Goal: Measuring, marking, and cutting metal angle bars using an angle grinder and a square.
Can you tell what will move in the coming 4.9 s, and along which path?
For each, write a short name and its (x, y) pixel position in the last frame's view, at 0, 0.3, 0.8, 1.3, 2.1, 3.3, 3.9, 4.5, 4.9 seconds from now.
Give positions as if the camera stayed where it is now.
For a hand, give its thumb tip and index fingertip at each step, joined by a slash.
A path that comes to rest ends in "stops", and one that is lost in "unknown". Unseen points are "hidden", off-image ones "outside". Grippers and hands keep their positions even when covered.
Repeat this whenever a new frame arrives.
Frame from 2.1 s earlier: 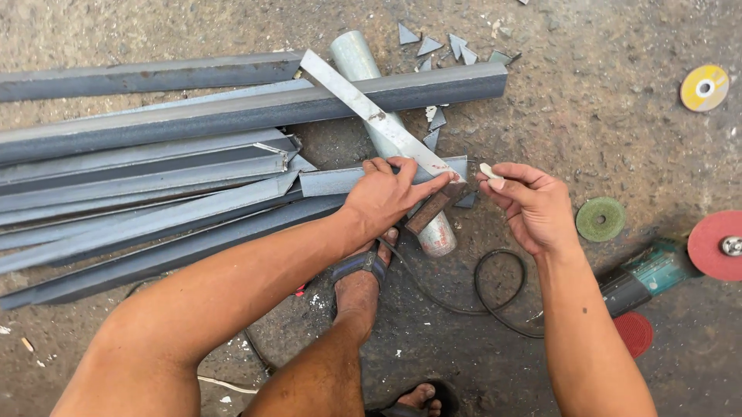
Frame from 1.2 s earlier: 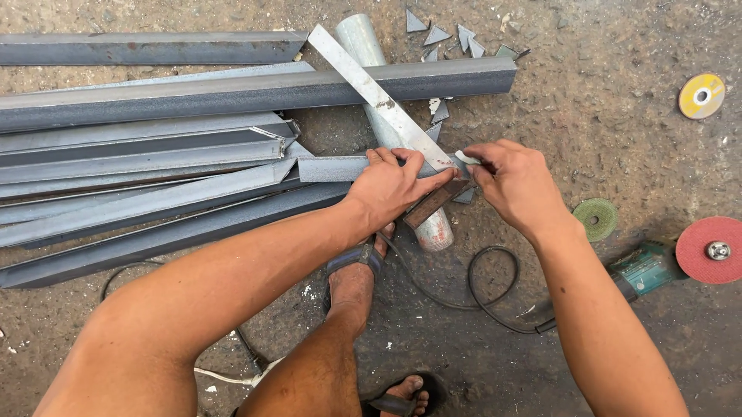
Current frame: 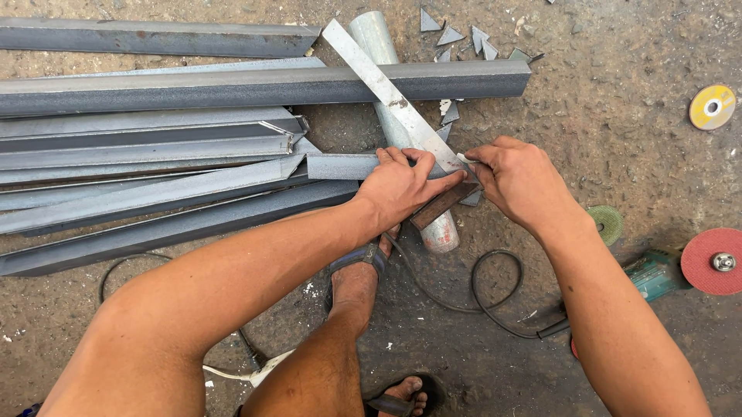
steel try square with brown handle: (405, 109) (405, 109) (402, 111) (402, 110) (399, 110) (405, 122) (392, 115) (589, 96) (605, 107)
small white chalk piece: (466, 160) (468, 164) (511, 165) (508, 177) (466, 159) (515, 200) (527, 204) (536, 206) (531, 198)
short gray angle bar: (392, 168) (392, 168) (394, 168) (401, 169) (392, 171) (396, 185) (389, 181) (391, 170) (397, 168)
left hand: (412, 183)/(461, 171) (412, 183)/(461, 171) (410, 188)/(459, 171) (401, 203)/(458, 173) (408, 189)/(459, 168) (421, 190)/(463, 184) (412, 186)/(458, 164) (391, 172)/(420, 143) (398, 173)/(423, 167)
right hand: (477, 164)/(469, 157) (483, 171)/(476, 170) (512, 167)/(501, 157) (513, 178)/(518, 163) (473, 163)/(473, 159) (527, 203)/(528, 194) (451, 178)/(456, 194) (577, 169)/(567, 175) (526, 227)/(542, 205)

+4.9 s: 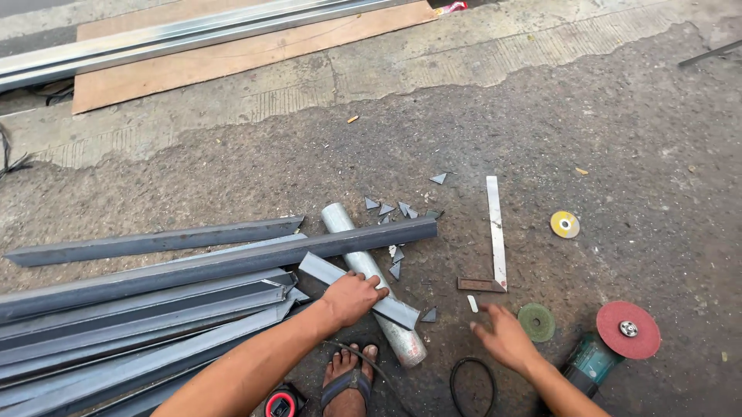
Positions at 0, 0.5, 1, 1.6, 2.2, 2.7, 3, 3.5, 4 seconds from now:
teal angle grinder with red disc: (592, 363) (592, 363) (588, 359) (549, 286) (516, 296) (512, 336) (498, 345) (486, 347) (484, 344)
left hand: (366, 300)/(384, 294) (363, 283)/(383, 278) (361, 310)/(376, 278) (534, 391)/(506, 303) (466, 378)/(475, 319) (361, 311)/(365, 278) (361, 308)/(366, 289) (368, 307)/(367, 283) (369, 305)/(368, 285)
right hand: (472, 325)/(480, 307) (581, 385)/(589, 405) (567, 348)/(582, 356) (531, 288)/(548, 286) (487, 308)/(503, 301) (499, 366)/(513, 346) (488, 381)/(506, 351) (477, 384)/(492, 347) (473, 379)/(488, 342)

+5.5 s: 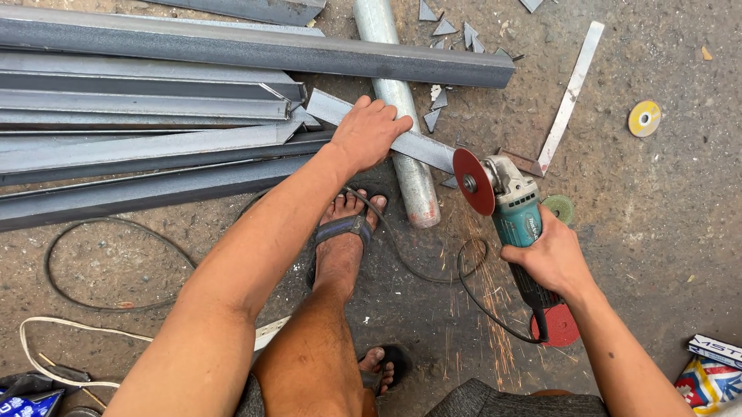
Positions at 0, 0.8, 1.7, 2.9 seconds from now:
short gray angle bar: (384, 132) (384, 133) (369, 159) (353, 136)
left hand: (392, 146)/(400, 128) (390, 153)/(402, 129) (372, 172)/(380, 154) (370, 157)/(365, 131)
right hand: (498, 253)/(522, 222) (498, 252)/(522, 215) (521, 255)/(540, 237) (521, 253)/(538, 237)

